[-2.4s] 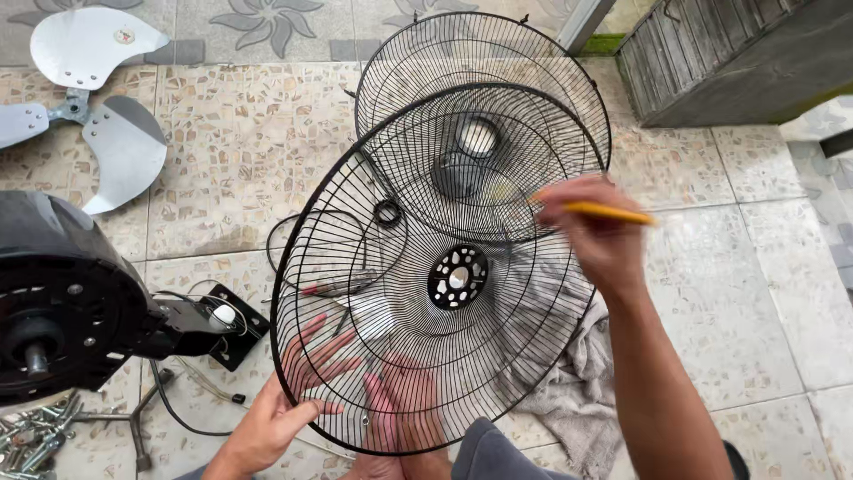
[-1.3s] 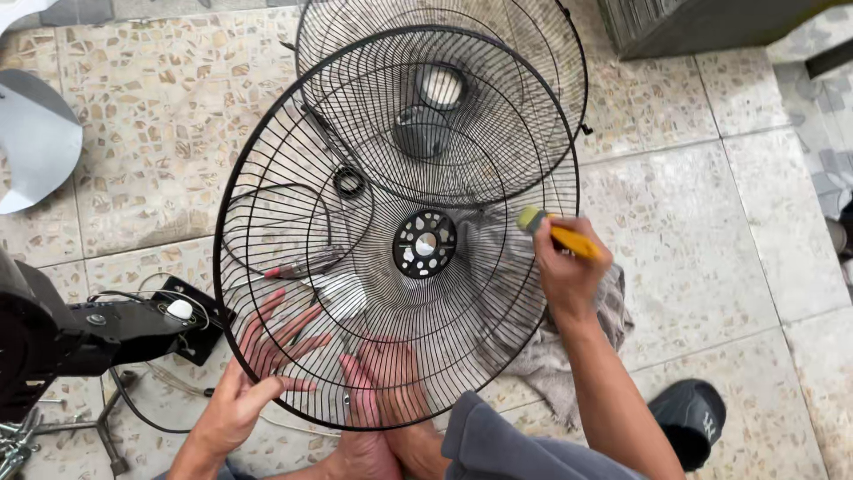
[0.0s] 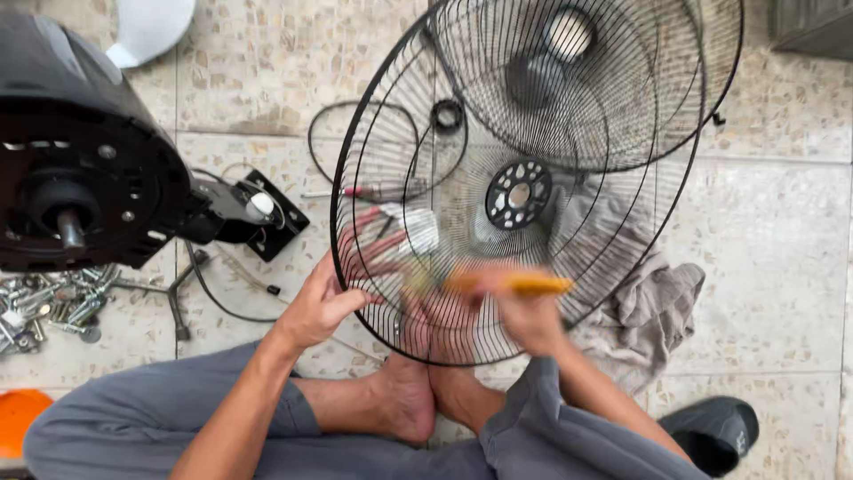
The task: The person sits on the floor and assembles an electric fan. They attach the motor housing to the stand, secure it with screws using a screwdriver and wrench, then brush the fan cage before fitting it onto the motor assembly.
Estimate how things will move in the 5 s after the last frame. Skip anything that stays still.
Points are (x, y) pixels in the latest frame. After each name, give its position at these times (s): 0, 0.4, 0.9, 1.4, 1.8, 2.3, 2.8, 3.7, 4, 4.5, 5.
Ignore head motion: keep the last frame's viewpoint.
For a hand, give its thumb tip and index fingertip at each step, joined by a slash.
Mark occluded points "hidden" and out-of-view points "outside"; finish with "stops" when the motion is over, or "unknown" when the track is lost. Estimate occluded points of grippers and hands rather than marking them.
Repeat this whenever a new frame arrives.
black wire rear fan cage with perforated hub: (517, 189) (516, 197) (523, 186) (524, 188) (515, 190) (519, 184) (537, 222) (136, 128) (140, 144) (116, 167) (83, 156)
paintbrush with yellow-orange handle: (486, 281) (516, 274) (552, 294) (624, 164) outside (661, 269) (637, 268) (530, 268) stops
left hand: (362, 300)/(379, 217) (360, 308)/(375, 223) (364, 294)/(383, 214) (367, 290)/(384, 218) (359, 286)/(378, 214) (350, 291)/(370, 197) (284, 331)/(344, 193) outside outside outside outside
right hand: (471, 272)/(456, 273) (500, 285)/(491, 274) (534, 297)/(536, 296) (605, 161)/(609, 143) (643, 3)/outside (646, 272)/(658, 248) (687, 179)/(681, 165) (526, 188)/(474, 153) (489, 158)/(457, 133) (472, 142)/(430, 129) (484, 138)/(459, 93)

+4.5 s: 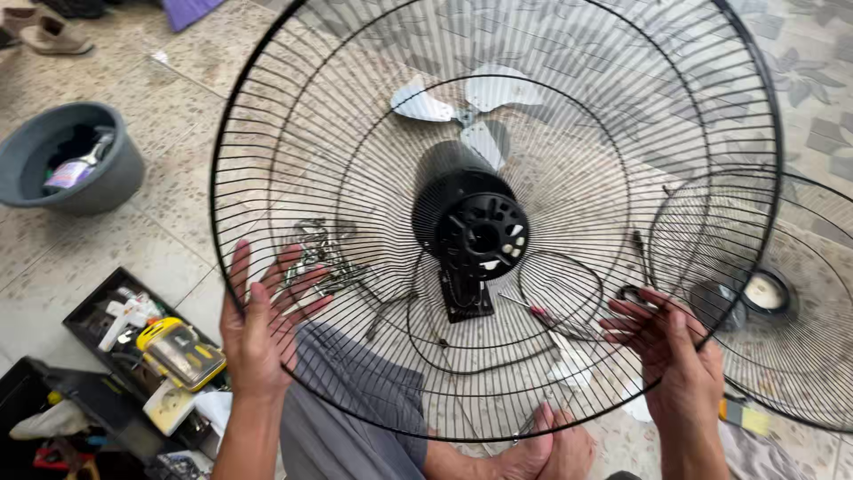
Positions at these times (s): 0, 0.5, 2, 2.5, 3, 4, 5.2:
black wire rear fan cage with perforated hub: (486, 227) (479, 216) (498, 210) (445, 244) (475, 228) (450, 224) (459, 243)
left hand: (254, 284)/(246, 242) (259, 269)/(251, 229) (266, 259)/(258, 215) (219, 113)/(240, 70) (363, 42)/(387, 17) (339, 147)/(382, 168) (383, 183)/(415, 190)
right hand: (677, 312)/(641, 293) (691, 312)/(675, 279) (708, 298)/(686, 266) (655, 312)/(638, 281) (548, 353)/(552, 327) (521, 350)/(521, 325) (494, 355)/(464, 354)

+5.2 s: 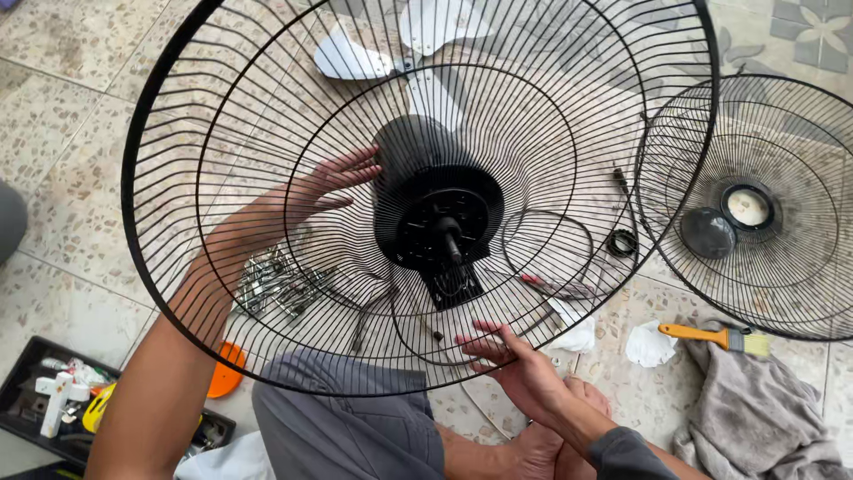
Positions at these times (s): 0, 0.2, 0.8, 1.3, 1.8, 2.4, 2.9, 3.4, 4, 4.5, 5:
black wire rear fan cage with perforated hub: (439, 211) (434, 214) (439, 215) (443, 215) (440, 220) (443, 217) (448, 221) (449, 232) (440, 220) (439, 228) (434, 233)
left hand: (335, 174)/(375, 168) (324, 174)/(371, 172) (309, 160)/(372, 176) (314, 162)/(378, 177) (314, 162)/(380, 181) (311, 168)/(368, 166) (346, 186)/(377, 166) (381, 190)/(388, 152) (377, 185)/(385, 147) (376, 188)/(386, 153) (371, 199)/(373, 146)
right hand: (506, 324)/(473, 327) (479, 336)/(447, 353) (502, 322)/(492, 327) (562, 296)/(552, 297) (570, 295)/(558, 294) (553, 307)/(542, 306) (564, 302)/(555, 303) (571, 295)/(563, 296) (488, 300)/(515, 262) (430, 262)/(440, 211) (425, 273)/(443, 218)

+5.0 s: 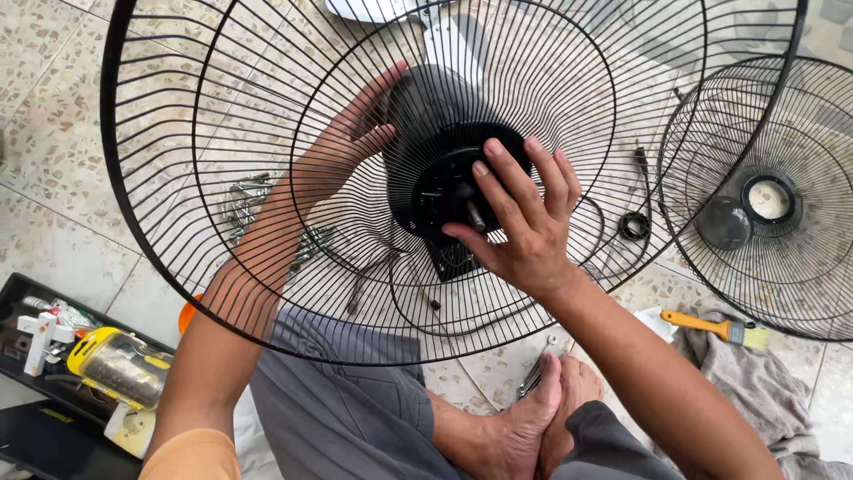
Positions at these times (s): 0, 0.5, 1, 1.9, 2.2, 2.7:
black wire rear fan cage with perforated hub: (461, 183) (478, 187) (478, 187) (478, 187) (504, 191) (493, 180)
left hand: (393, 137)/(399, 75) (377, 142)/(386, 95) (333, 257)/(328, 247) (336, 255)/(356, 238) (219, 321)/(317, 256) (275, 304)/(344, 267)
right hand: (447, 227)/(476, 168) (611, 246)/(641, 210) (594, 330)/(590, 332) (582, 335)/(573, 328) (619, 337)/(594, 302) (612, 327)/(573, 310)

